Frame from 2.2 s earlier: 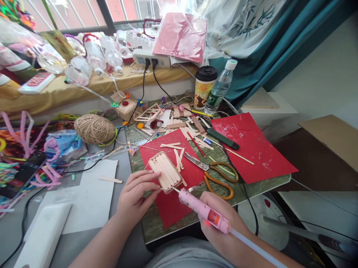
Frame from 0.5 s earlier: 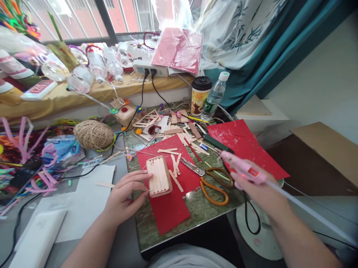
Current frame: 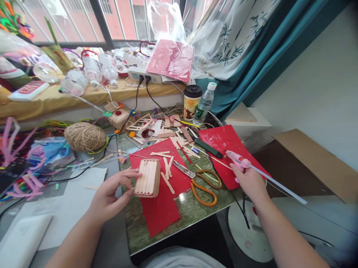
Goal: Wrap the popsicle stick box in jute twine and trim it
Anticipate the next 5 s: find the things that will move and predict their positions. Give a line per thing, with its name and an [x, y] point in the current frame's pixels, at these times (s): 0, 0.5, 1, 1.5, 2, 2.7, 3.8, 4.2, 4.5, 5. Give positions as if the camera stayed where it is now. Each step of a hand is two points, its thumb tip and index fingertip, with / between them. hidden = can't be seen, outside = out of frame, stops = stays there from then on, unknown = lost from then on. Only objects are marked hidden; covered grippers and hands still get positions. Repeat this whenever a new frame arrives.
jute twine strand: hidden [124, 198] [148, 209] [142, 201] [145, 205] [143, 205] [140, 204] [137, 202] [133, 198] [131, 193]
left hand: [130, 189]/[130, 190] [118, 198]/[122, 198] [137, 215]/[145, 212] [128, 212]/[135, 211] [136, 218]/[141, 218] [132, 216]/[139, 214] [125, 214]/[132, 213] [124, 208]/[127, 209] [122, 200]/[124, 201] [124, 193]/[126, 193]
right hand: [231, 165]/[233, 170] [233, 195]/[236, 195] [156, 207]/[155, 211] [154, 191]/[154, 195] [151, 192]/[152, 193] [153, 190]/[151, 187] stops

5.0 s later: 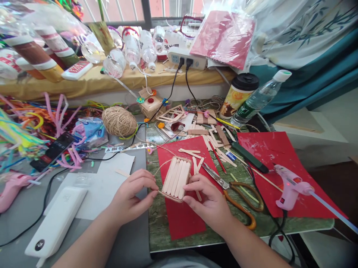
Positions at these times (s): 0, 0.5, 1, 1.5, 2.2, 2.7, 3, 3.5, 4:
left hand: [154, 190]/[157, 191] [156, 189]/[159, 191] [156, 191]/[162, 188] [166, 196]/[162, 189] [163, 190]/[162, 187] [155, 175]/[161, 181] [156, 177]/[162, 177] [175, 194]/[173, 174] [172, 197]/[171, 173]

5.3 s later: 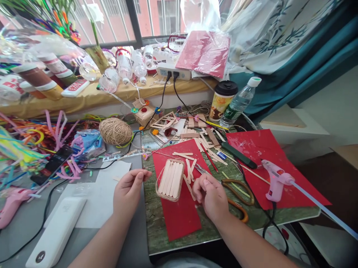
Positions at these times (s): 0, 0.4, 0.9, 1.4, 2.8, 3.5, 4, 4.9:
popsicle stick box: [171, 179] [171, 179] [171, 179] [171, 179] [169, 177] [168, 171] stops
left hand: [142, 173]/[145, 173] [147, 174]/[146, 172] [137, 167]/[139, 181] [169, 212]/[158, 157] [171, 201]/[162, 154] [174, 191]/[158, 153] [174, 192]/[157, 154] [166, 194]/[155, 153]
right hand: [201, 179]/[201, 192] [199, 178]/[196, 179] [208, 171]/[209, 186] [213, 167]/[213, 168] [189, 188]/[184, 185] [219, 174]/[214, 172] [311, 176]/[309, 172] unknown

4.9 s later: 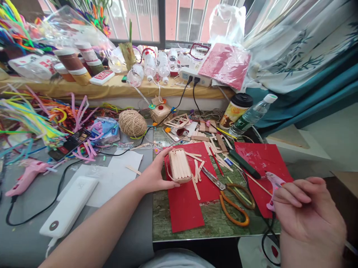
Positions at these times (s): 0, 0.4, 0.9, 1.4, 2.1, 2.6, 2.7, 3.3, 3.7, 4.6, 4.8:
popsicle stick box: [180, 165] [181, 169] [181, 170] [181, 170] [182, 170] [184, 171] stops
jute twine strand: [168, 175] [170, 179] [173, 184] [172, 183] [170, 182] [173, 182] [173, 184] [173, 181] stops
left hand: [177, 186]/[172, 148] [182, 191]/[176, 151] [186, 189]/[183, 155] [185, 191]/[184, 158] [182, 190]/[183, 159] [185, 196]/[182, 158] [185, 196]/[182, 158] [184, 192]/[181, 157] stops

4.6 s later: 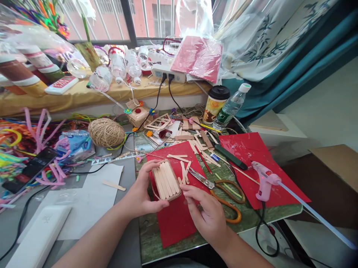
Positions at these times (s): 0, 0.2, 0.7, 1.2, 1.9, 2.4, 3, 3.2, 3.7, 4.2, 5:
popsicle stick box: [166, 180] [166, 181] [168, 178] [167, 179] [168, 180] [154, 176] [151, 172] [152, 173] [141, 180] [153, 181] [155, 178]
orange-handled scissors: [214, 187] [214, 187] [214, 187] [214, 187] [214, 187] [213, 187] [219, 192] [226, 195] [191, 214] [191, 206] [189, 202]
left hand: [167, 203]/[160, 166] [166, 204]/[159, 166] [163, 204]/[158, 162] [164, 208]/[157, 160] [165, 203]/[158, 162] [146, 190]/[151, 159] [146, 187]/[144, 155] [154, 194]/[141, 155] [160, 196]/[117, 166] [161, 203]/[136, 161] [162, 205]/[143, 159]
right hand: [189, 199]/[182, 194] [194, 187]/[188, 187] [234, 173]/[231, 174] [205, 185]/[200, 176] [185, 183]/[184, 187] [228, 204]/[222, 187] [229, 208]/[227, 194] [218, 208]/[221, 193] [187, 242]/[191, 207] [189, 224]/[194, 203] [184, 219]/[192, 204]

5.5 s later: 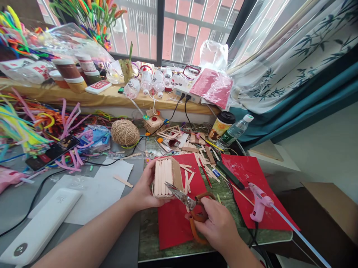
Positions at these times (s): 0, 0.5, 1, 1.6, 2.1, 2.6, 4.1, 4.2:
popsicle stick box: [167, 178] [166, 180] [170, 191] [180, 200] [178, 205] stops
orange-handled scissors: [192, 205] [207, 192] stops
left hand: [169, 202]/[160, 160] [168, 205]/[153, 159] [170, 217]/[160, 169] [173, 215]/[177, 187] [166, 234]/[178, 180] [153, 180]/[157, 175] [136, 163]/[130, 172] [150, 174]/[150, 170]
right hand: [191, 213]/[201, 212] [206, 202]/[208, 192] [201, 202]/[198, 205] [193, 195]/[193, 190] [225, 178]/[225, 179] [239, 208]/[238, 204] [233, 209]/[226, 199] [229, 213]/[222, 202]

